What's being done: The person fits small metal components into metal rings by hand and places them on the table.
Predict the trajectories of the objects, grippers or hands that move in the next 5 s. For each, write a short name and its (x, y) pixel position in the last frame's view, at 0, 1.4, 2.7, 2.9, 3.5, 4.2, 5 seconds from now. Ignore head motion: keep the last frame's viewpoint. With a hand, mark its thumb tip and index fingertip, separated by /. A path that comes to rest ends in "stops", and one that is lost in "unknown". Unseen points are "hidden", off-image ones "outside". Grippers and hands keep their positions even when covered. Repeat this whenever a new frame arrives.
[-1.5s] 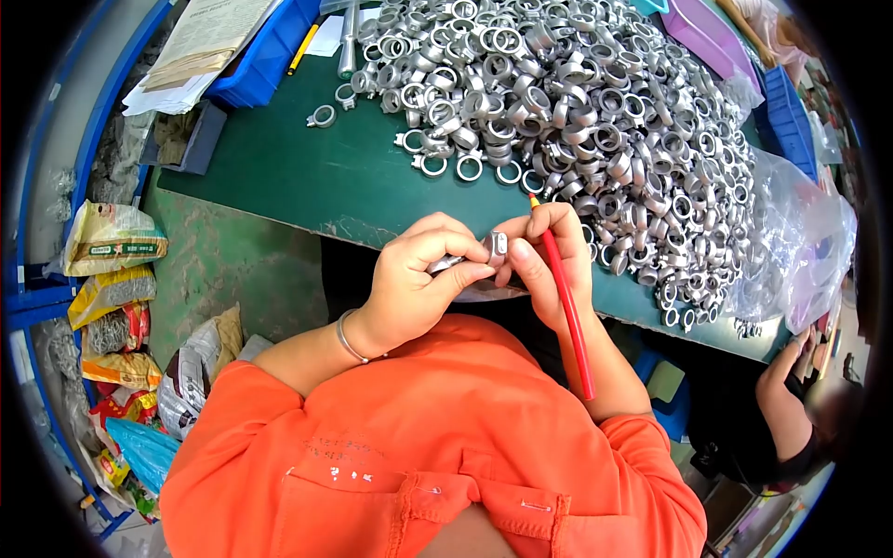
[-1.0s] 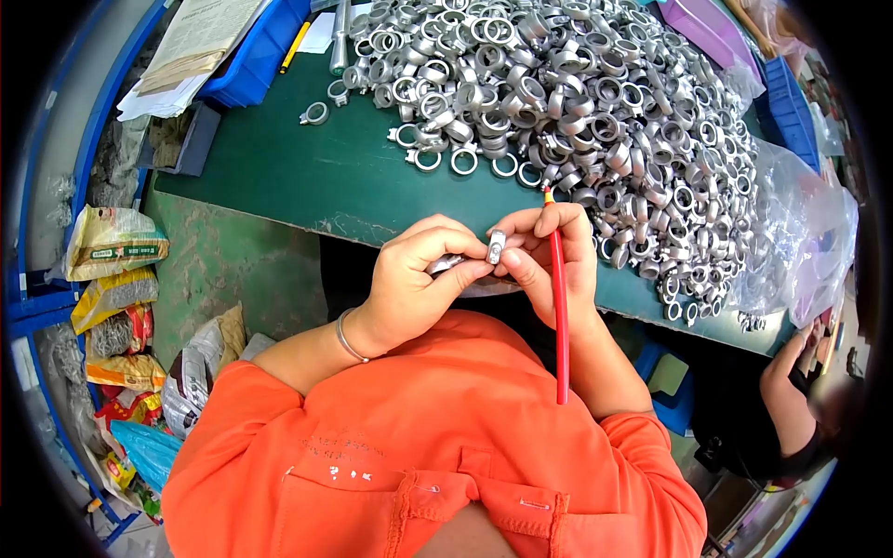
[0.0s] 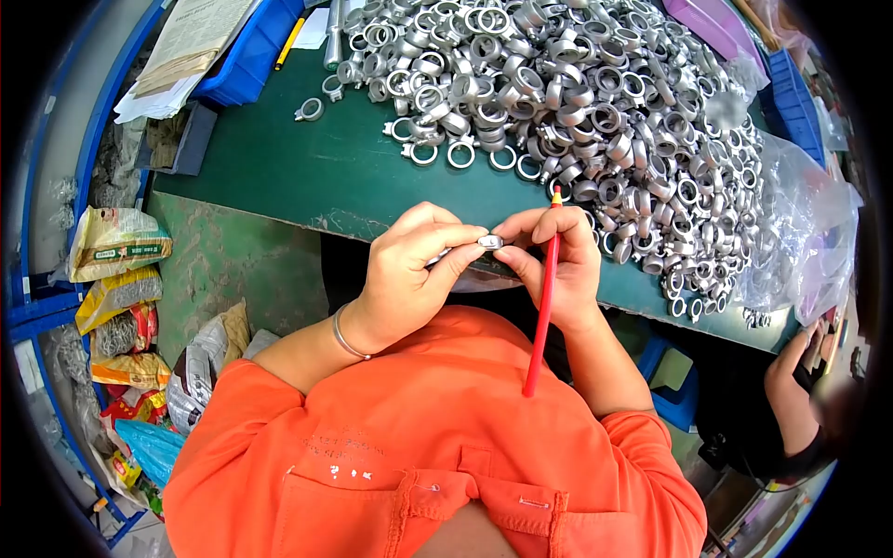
red pencil: (547, 293) (288, 90) (302, 85) stops
silver metal ring: hidden hidden (485, 238) (493, 246) (522, 242) hidden hidden
silver metal ring: hidden hidden hidden hidden hidden (556, 207) (523, 279)
left hand: (475, 247)/(480, 232) (467, 206)/(462, 202) (478, 256)/(480, 250) (482, 269)/(484, 262) (490, 249)/(486, 241) (471, 231)/(481, 233) (506, 295)/(508, 286)
right hand: (500, 251)/(536, 236) (291, 46)/(295, 44) (490, 256)/(498, 247) (517, 236)/(520, 220) (522, 265)/(555, 216) (554, 227)/(560, 213) (528, 288)/(533, 287)

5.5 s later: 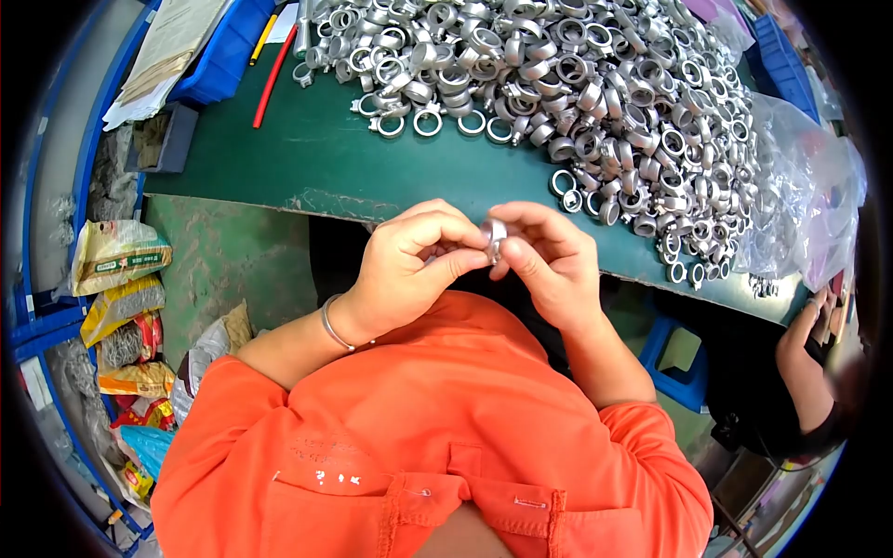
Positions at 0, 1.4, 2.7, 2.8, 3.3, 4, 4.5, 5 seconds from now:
silver metal ring: (494, 239) (439, 224) (430, 221) (428, 221) hidden hidden hidden hidden
silver metal ring: hidden (475, 206) (486, 232) (481, 237) (448, 254) (438, 230) (430, 235) (422, 227)
left hand: (480, 254)/(481, 240) (471, 227)/(467, 219) (466, 218)/(479, 208) (461, 216)/(479, 203) (472, 223)/(480, 224) (484, 235)/(485, 227) (472, 234)/(470, 220) (466, 219)/(473, 215)
right hand: (503, 243)/(491, 219) (529, 200)/(527, 179) (501, 238)/(505, 230) (496, 250)/(496, 240) (610, 121)/(628, 109) (511, 222)/(515, 211) (493, 241)/(501, 200) (494, 243)/(505, 223)

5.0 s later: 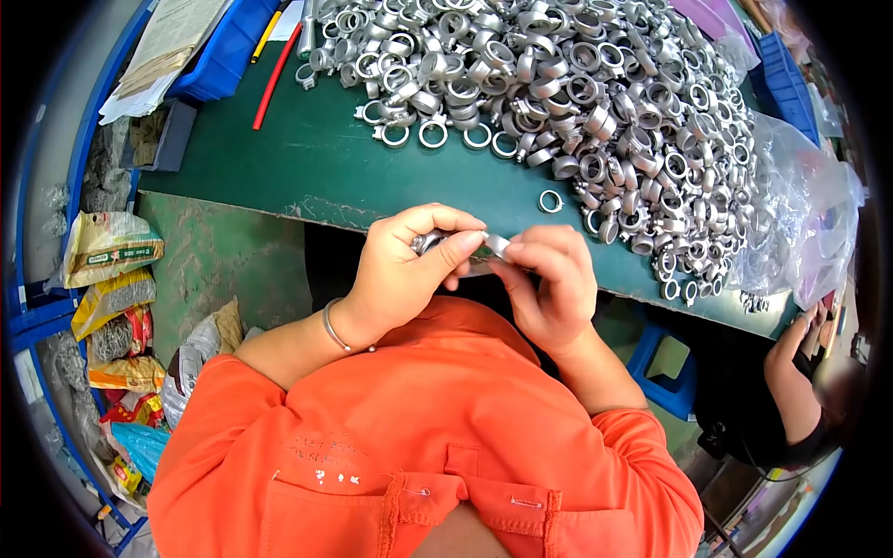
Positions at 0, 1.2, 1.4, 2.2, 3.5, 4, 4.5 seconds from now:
silver metal ring: (550, 201) (550, 201) (550, 201) (550, 201) (486, 267) (466, 260) (434, 233)
silver metal ring: hidden hidden hidden hidden hidden (676, 290) (484, 233)
left hand: (472, 237)/(478, 233) (502, 277)/(501, 266) (498, 269)/(498, 261) (497, 275)/(504, 261) (520, 281)/(513, 273) (503, 275)/(496, 267) (467, 231)/(474, 229)
right hand: (498, 262)/(512, 245) (508, 261)/(522, 258) (515, 256)/(524, 249) (526, 262)/(528, 242) (687, 285)/(695, 283) (668, 291)/(677, 295) (480, 254)/(489, 244)

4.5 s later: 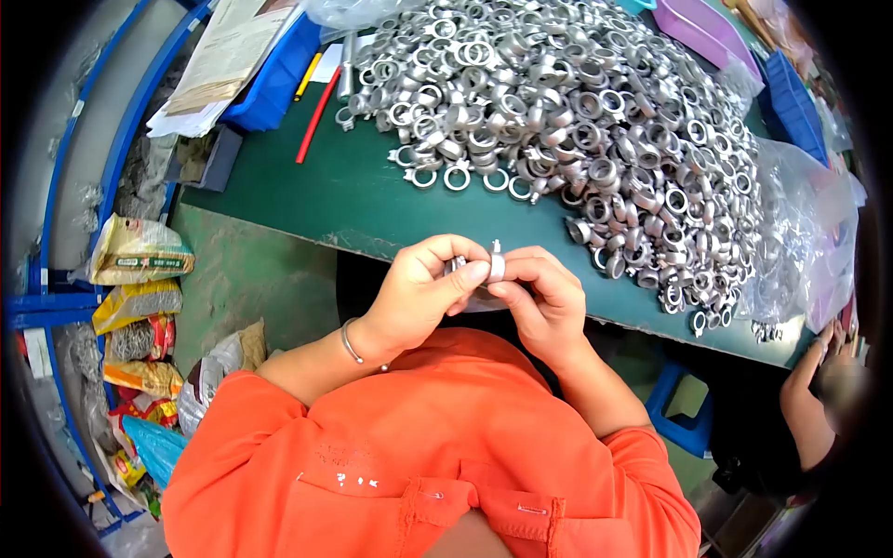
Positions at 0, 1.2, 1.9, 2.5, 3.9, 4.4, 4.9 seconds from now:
silver metal ring: (497, 265) (475, 297) hidden hidden hidden hidden hidden
silver metal ring: hidden hidden (533, 265) (502, 272) (444, 270) hidden hidden
silver metal ring: hidden hidden hidden hidden (490, 257) (502, 278) (488, 288)
left hand: (482, 263)/(489, 262) (478, 273)/(497, 280) (486, 337)/(497, 324) (486, 285)/(489, 280) (480, 270)/(484, 270) (486, 294)/(491, 283) (484, 274)/(492, 272)
right hand: (493, 284)/(500, 275) (537, 283)/(537, 265) (547, 272)/(558, 254) (538, 254)/(528, 239) (501, 277)/(501, 269) (502, 291)/(499, 260) (493, 305)/(497, 285)

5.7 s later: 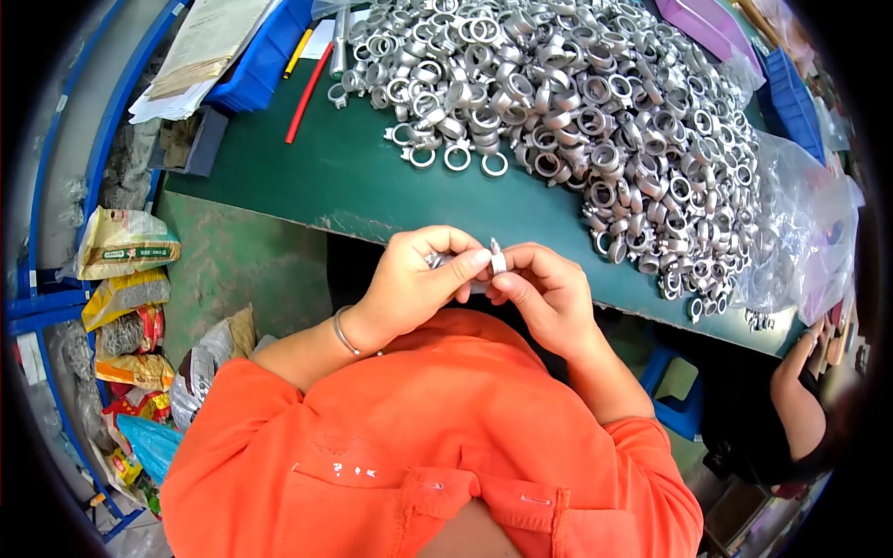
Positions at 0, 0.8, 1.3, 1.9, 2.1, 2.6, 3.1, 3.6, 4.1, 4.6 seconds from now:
silver metal ring: (498, 261) (505, 272) (462, 304) hidden hidden hidden hidden hidden hidden hidden
silver metal ring: hidden hidden hidden (489, 222) (494, 230) (481, 220) (457, 215) (436, 211) hidden hidden
silver metal ring: (494, 163) (494, 163) (494, 163) (494, 163) (494, 163) (494, 163) (492, 157) (489, 214) (505, 225) (506, 228)
left hand: (484, 250)/(487, 261) (490, 286)/(492, 277) (466, 267)/(485, 282) (493, 265)/(502, 262) (469, 309)/(473, 298) (465, 234)/(460, 219) (428, 192)/(440, 207) (471, 214)/(473, 211) (487, 224)/(488, 216) (491, 230)/(494, 222)
right hand: (499, 274)/(496, 264) (537, 248)/(503, 243) (505, 270)/(491, 256) (497, 239)/(498, 227) (503, 250)/(501, 245) (492, 239)/(494, 225) (502, 179)/(491, 158) (489, 219)/(486, 217) (534, 194)/(507, 187) (525, 197)/(498, 202)

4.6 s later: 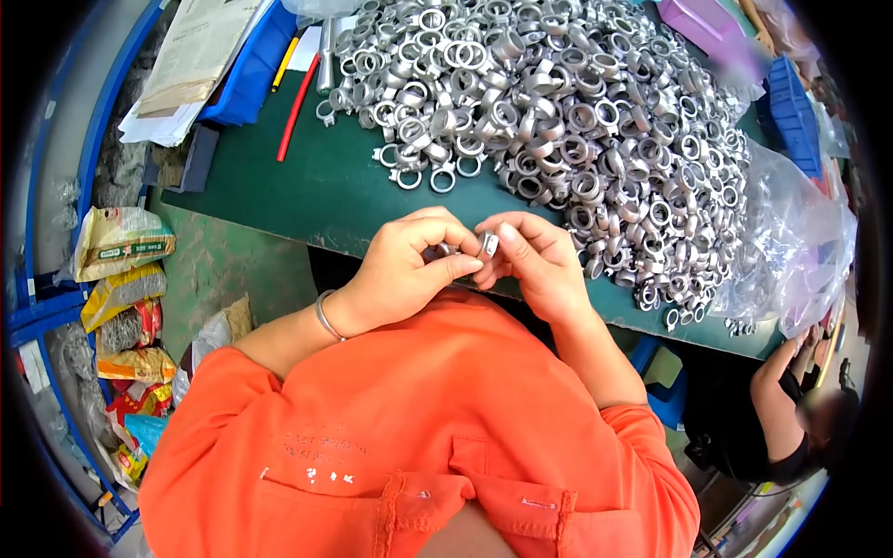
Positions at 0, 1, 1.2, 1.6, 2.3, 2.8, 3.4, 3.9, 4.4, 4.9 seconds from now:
silver metal ring: (442, 180) (442, 180) (443, 197) (451, 228) (471, 227) (430, 233) (402, 234) (414, 245) hidden hidden
silver metal ring: (467, 165) (467, 165) (467, 165) (467, 165) (467, 165) (467, 165) (458, 225) (459, 230) (468, 228) (428, 245)
left hand: (471, 261)/(474, 254) (394, 204)/(395, 204) (402, 215)/(405, 213) (434, 238)/(439, 238) (436, 238)/(440, 225) (411, 209)/(429, 200) (394, 189)/(404, 200) (449, 249)/(448, 239) (435, 220)/(442, 228) (445, 214)/(440, 219)
right hand: (503, 229)/(479, 232) (441, 214)/(439, 200) (440, 209)/(445, 201) (454, 248)/(450, 239) (460, 251)/(473, 206) (474, 217)/(467, 191) (465, 244)/(471, 235) (484, 225)/(484, 200) (473, 249)/(488, 208) (507, 127)/(514, 114)

